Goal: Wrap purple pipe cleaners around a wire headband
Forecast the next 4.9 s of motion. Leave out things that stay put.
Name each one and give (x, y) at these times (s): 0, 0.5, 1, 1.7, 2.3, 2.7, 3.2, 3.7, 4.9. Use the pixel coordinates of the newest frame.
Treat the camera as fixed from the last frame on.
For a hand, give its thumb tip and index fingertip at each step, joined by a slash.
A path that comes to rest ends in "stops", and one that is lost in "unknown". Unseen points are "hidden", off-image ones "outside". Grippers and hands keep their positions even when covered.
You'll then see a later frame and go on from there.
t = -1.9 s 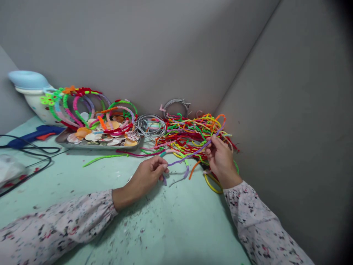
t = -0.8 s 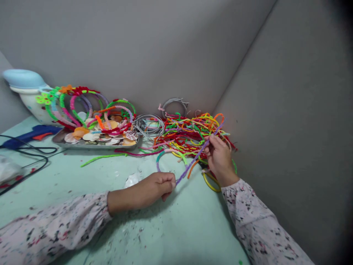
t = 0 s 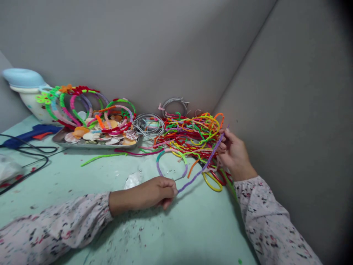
purple pipe cleaner: (205, 166) (205, 165) (204, 158) (200, 147) (202, 141) (202, 140) (200, 144) (199, 143) (185, 188)
left hand: (176, 194)/(171, 201) (175, 196)/(170, 202) (177, 182)/(168, 190) (176, 173)/(172, 183) (179, 179)/(172, 188) (179, 178)/(175, 189) (175, 175)/(173, 171) (171, 169)/(171, 170) (169, 156)/(172, 159)
right hand: (225, 129)/(222, 133) (232, 128)/(230, 134) (234, 129)/(233, 135) (201, 141)/(197, 143) (198, 141)/(202, 148) (199, 138)/(202, 147) (199, 139)/(204, 147) (198, 139)/(203, 147) (184, 195)/(195, 196)

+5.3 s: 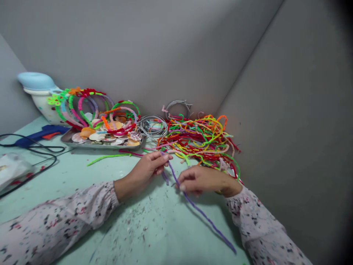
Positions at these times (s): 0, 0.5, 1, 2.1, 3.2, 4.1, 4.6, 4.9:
purple pipe cleaner: (192, 204) (196, 209) (197, 207) (226, 162) (229, 191) (223, 204) (221, 211) (220, 211)
wire headband with multicolored wrapping: (176, 152) (176, 152) (176, 152) (175, 152) (179, 145) (179, 147) stops
left hand: (170, 157)/(171, 161) (172, 158)/(169, 166) (170, 156)/(168, 164) (181, 180)/(180, 179) (178, 159)/(179, 160) (178, 159)/(180, 159) stops
right hand: (179, 191)/(181, 192) (174, 181)/(183, 187) (177, 169)/(175, 172) (192, 152)/(191, 151) (186, 163)/(188, 161) (182, 169)/(181, 165) stops

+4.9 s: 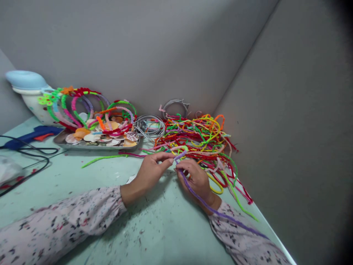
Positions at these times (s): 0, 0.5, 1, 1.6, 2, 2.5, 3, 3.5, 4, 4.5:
purple pipe cleaner: (217, 213) (217, 212) (215, 214) (213, 216) (213, 216) (214, 207) (215, 198) (216, 201) (224, 113) (190, 123)
wire headband with multicolored wrapping: (175, 149) (176, 149) (175, 149) (175, 150) (175, 151) (172, 149) (172, 141) (174, 140) (176, 137) (178, 137)
left hand: (174, 160)/(176, 158) (173, 160)/(176, 158) (173, 162)/(177, 160) (174, 163)/(178, 161) (174, 163)/(179, 161) (173, 164)/(178, 164) (173, 166)/(178, 167) (178, 169)/(177, 168) (175, 165)/(174, 169) (173, 163)/(173, 170)
right hand: (179, 171)/(176, 168) (181, 169)/(178, 165) (182, 166)/(179, 161) (181, 167)/(178, 161) (182, 167)/(178, 161) (181, 166)/(178, 160) (181, 168)/(178, 162) (180, 168)/(179, 166) stops

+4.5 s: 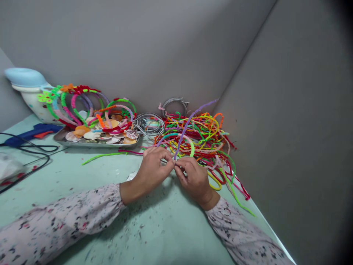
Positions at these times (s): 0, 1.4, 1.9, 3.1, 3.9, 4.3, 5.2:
purple pipe cleaner: (189, 121) (191, 140) (194, 135) (192, 135) (189, 138) stops
wire headband with multicolored wrapping: (177, 135) (177, 147) (177, 150) (176, 150) (175, 141) stops

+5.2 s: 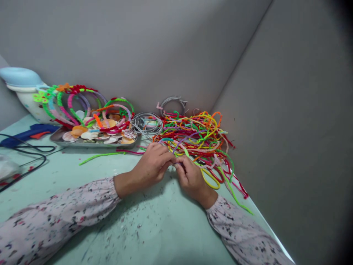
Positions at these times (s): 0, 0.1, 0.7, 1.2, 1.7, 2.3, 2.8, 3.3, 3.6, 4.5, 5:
purple pipe cleaner: (185, 138) (184, 139) (185, 143) (183, 141) (181, 143) (174, 151) (173, 153) (172, 152) (172, 152) (176, 150) (177, 151)
wire headband with multicolored wrapping: (172, 140) (172, 140) (172, 143) (174, 142) (171, 142) (172, 141) (170, 147) (169, 147) (168, 144) (172, 139) (173, 139)
left hand: (172, 161)/(174, 162) (171, 159)/(174, 161) (171, 160)/(173, 160) (170, 160)/(173, 162) (171, 161)/(173, 156) (173, 168)/(177, 166) (171, 165)/(171, 167) (170, 165)/(171, 166) (170, 167)/(171, 167) (172, 164)/(169, 174) (169, 166)/(161, 176)
right hand: (178, 166)/(174, 163) (178, 165)/(174, 160) (178, 164)/(176, 160) (178, 165)/(174, 161) (177, 165)/(173, 163) (180, 167)/(177, 165) (176, 169)/(174, 165) (177, 169)/(172, 165) (177, 170)/(173, 167) (176, 171)/(171, 168) (174, 172)/(170, 169)

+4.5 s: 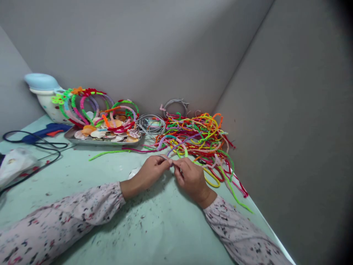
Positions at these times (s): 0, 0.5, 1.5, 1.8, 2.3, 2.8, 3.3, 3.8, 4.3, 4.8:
purple pipe cleaner: (178, 147) (178, 148) (176, 153) (176, 154) (178, 157) (176, 161) (174, 163) (173, 164) (172, 175) (171, 175)
left hand: (173, 161)/(170, 170) (170, 163)/(163, 172) (168, 163)/(161, 171) (167, 164)/(162, 171) (167, 165)/(161, 170) (170, 162)/(168, 168) (169, 161)/(165, 152) (170, 162)/(168, 157) (171, 162)/(166, 160) (170, 163)/(165, 161)

